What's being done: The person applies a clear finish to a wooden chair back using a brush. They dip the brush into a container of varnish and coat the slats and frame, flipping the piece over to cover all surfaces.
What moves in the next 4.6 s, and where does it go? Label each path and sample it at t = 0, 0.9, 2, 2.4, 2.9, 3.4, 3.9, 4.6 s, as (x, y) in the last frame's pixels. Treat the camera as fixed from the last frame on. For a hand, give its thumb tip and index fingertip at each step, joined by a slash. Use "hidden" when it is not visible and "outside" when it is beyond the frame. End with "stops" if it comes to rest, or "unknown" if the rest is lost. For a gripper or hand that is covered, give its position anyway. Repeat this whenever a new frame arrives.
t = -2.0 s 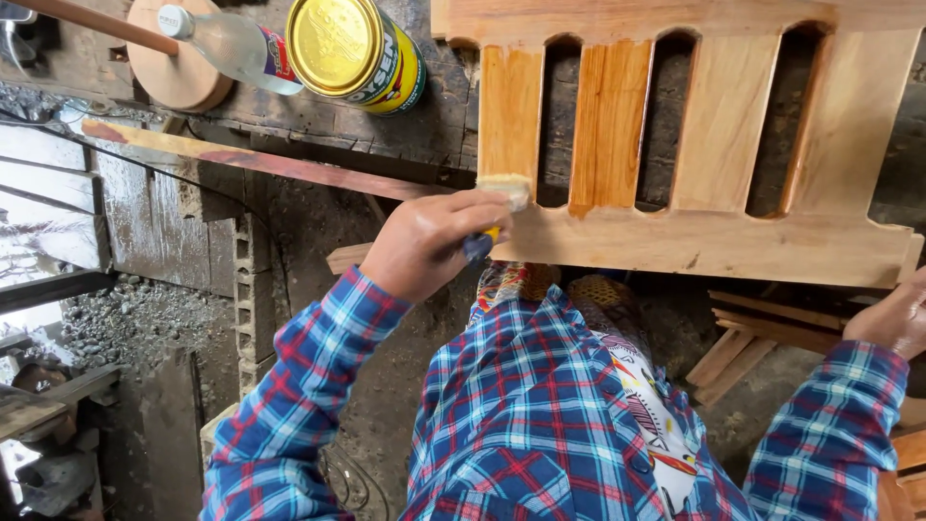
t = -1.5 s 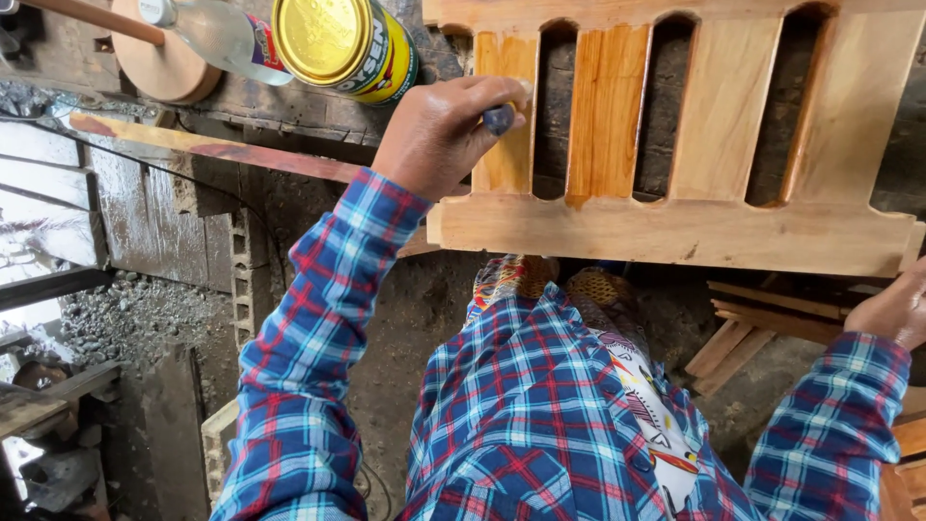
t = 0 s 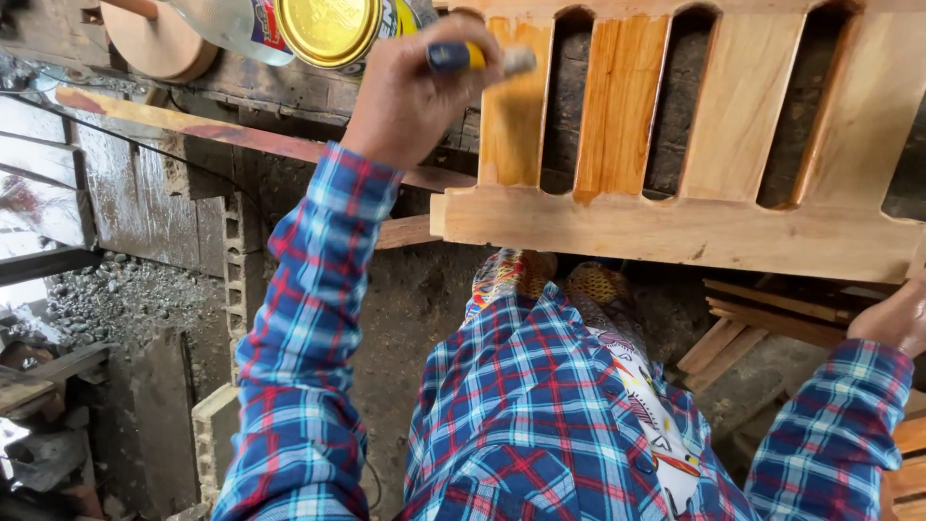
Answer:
paintbrush with blue and yellow handle: (483, 58) (474, 153) (505, 44) (508, 107) (525, 134) (579, 100) (505, 145) (482, 150)
left hand: (505, 77)/(493, 70) (498, 172)/(483, 166) (516, 56)/(515, 53) (521, 126)/(524, 101) (535, 153)/(546, 135) (579, 95)/(575, 90) (497, 123)/(490, 130) (475, 130)/(470, 140)
right hand: (925, 244)/(904, 231) outside/(921, 244) outside outside outside outside outside (682, 330)/(682, 290)

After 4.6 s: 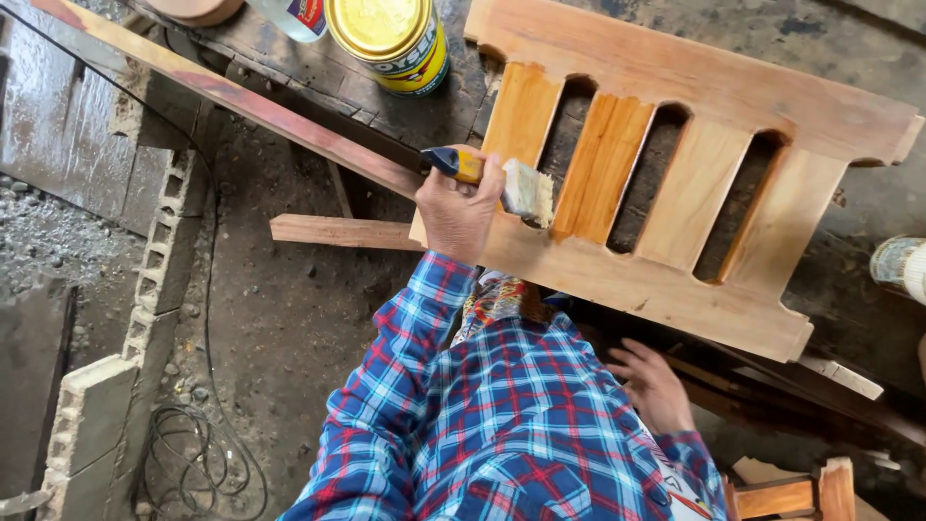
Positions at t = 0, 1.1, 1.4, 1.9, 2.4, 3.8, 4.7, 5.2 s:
paintbrush with blue and yellow handle: (492, 177) (470, 210) (477, 222) (503, 213) (563, 229) (592, 202) (567, 186) (688, 211)
slatted wooden chair back: (660, 182) (668, 196) (675, 206) (667, 208) (663, 211) (668, 211) (670, 206) (661, 209)
left hand: (490, 158)/(483, 165) (454, 196)/(459, 192) (466, 211)/(470, 203) (500, 203)/(502, 198) (581, 210)/(565, 216) (628, 189)/(601, 183) (596, 190)/(567, 186) (711, 208)/(695, 214)
right hand: (617, 377)/(622, 342) (557, 308)/(540, 300) (571, 323)/(553, 321) (558, 322)/(544, 323) (581, 334)/(573, 327) (600, 327)/(580, 340) (599, 323)/(577, 341) (655, 329)/(640, 347)

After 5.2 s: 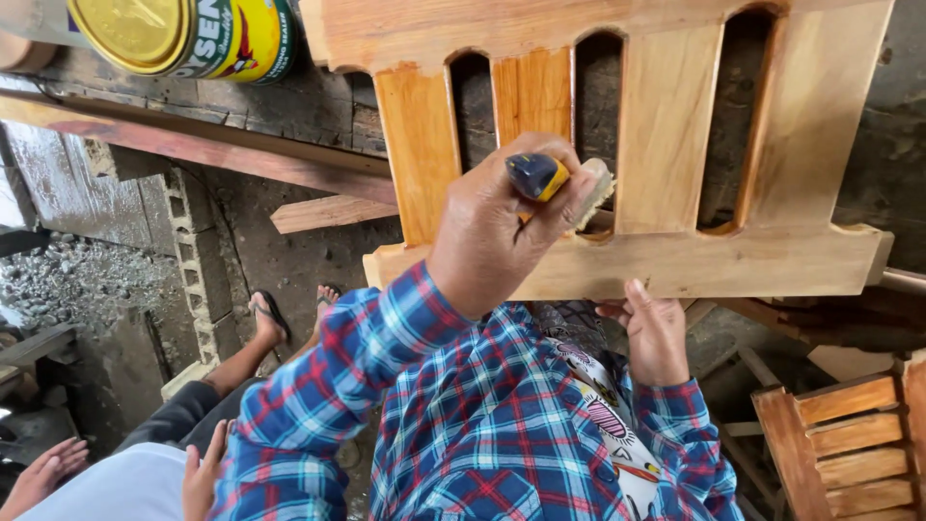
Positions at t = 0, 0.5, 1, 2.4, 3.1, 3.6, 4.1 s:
paintbrush with blue and yellow handle: (561, 188) (599, 209) (624, 210) (490, 38) (475, 5) (505, 18) (554, 174)
slatted wooden chair back: (611, 136) (596, 139) (591, 143) (594, 153) (602, 151) (601, 152) (597, 157)
left hand: (588, 178)/(576, 187) (623, 196)/(613, 190) (653, 227)/(635, 206) (484, 20)/(476, 10) outside (535, 10)/outside (565, 180)/(573, 158)
right hand: (631, 283)/(616, 307) (659, 288)/(656, 275) (651, 296)/(645, 345) (644, 299)/(639, 343) (648, 298)/(624, 309) stops

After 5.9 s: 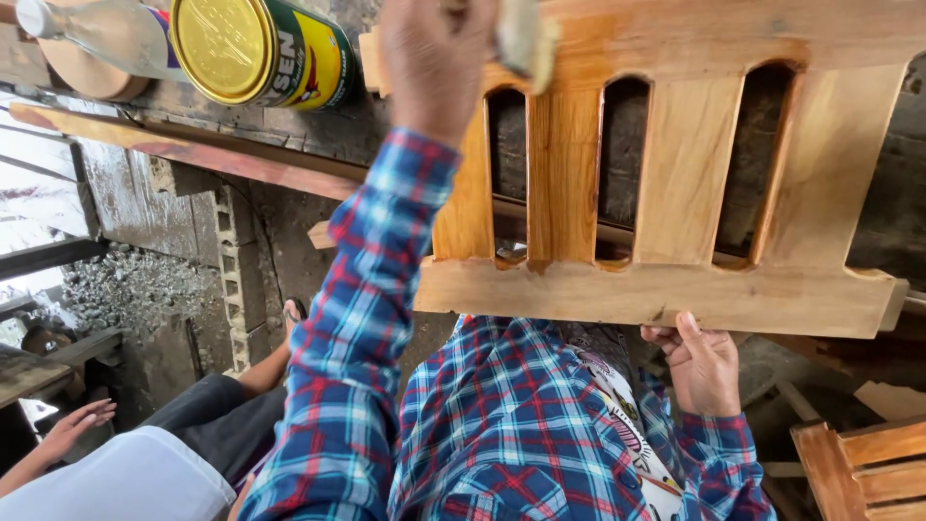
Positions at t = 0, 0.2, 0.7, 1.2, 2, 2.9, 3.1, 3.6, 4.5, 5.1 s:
paintbrush with blue and yellow handle: hidden (394, 23) (462, 24) (412, 31) (383, 27) (400, 59) (412, 66) (433, 77) outside (424, 96)

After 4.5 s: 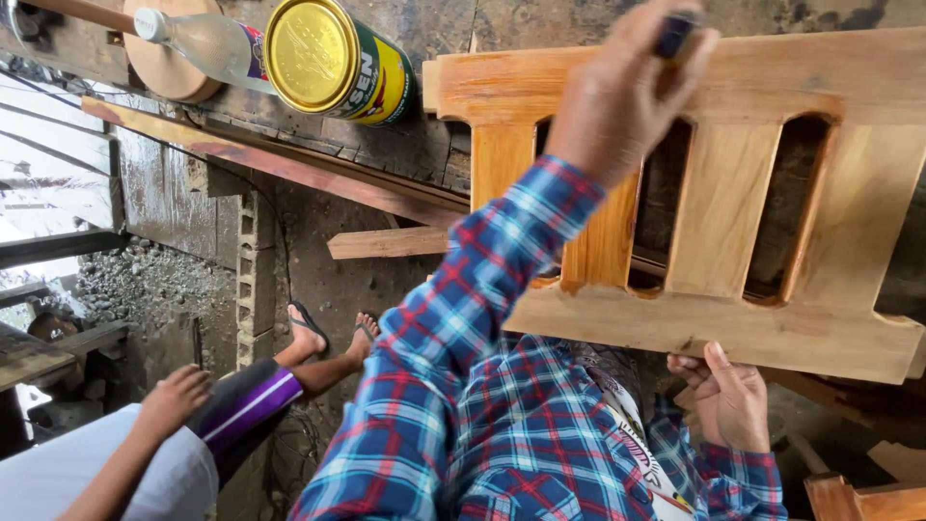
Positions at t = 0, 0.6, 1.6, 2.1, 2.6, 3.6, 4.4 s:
paintbrush with blue and yellow handle: (677, 39) (492, 121) (483, 120) (517, 192) (505, 145) (476, 36) (478, 35)
left hand: (696, 50)/(689, 18) (505, 135)/(504, 129) (510, 133)/(495, 133) (535, 200)/(532, 185) unknown
right hand: (711, 346)/(693, 356) (708, 345)/(687, 353) (713, 348)/(688, 358) (714, 346)/(692, 355) (712, 346)/(689, 355) (707, 345)/(689, 355) (701, 348)/(687, 376)

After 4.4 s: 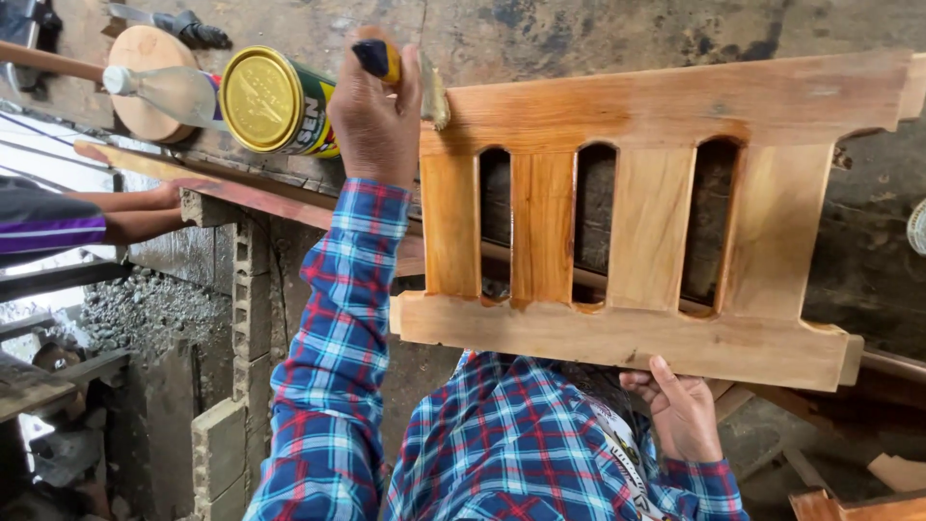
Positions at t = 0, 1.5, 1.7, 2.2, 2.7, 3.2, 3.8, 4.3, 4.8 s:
paintbrush with blue and yellow handle: (405, 78) (590, 104) (746, 111) (487, 108) (814, 69) (488, 107) (807, 69) (551, 210) (567, 348)
slatted wooden chair back: (608, 226) (604, 224) (605, 224) (596, 225) (596, 226) (591, 227) (599, 229) (586, 231) (601, 201)
left hand: (414, 48)/(397, 53) (617, 97)/(607, 87) (765, 97)/(751, 89) (496, 83)/(486, 88) (834, 61)/(819, 33) (518, 92)/(509, 83) (824, 56)/(805, 31) (561, 223)/(565, 217) (562, 373)/(600, 367)
right hand: (656, 360)/(643, 388) (652, 362)/(657, 410) (652, 362)/(665, 412) (649, 366)/(648, 403) (652, 367)/(662, 413) (646, 365)/(624, 376) (649, 368)/(654, 399) (645, 367)/(643, 397) (679, 341)/(677, 321)

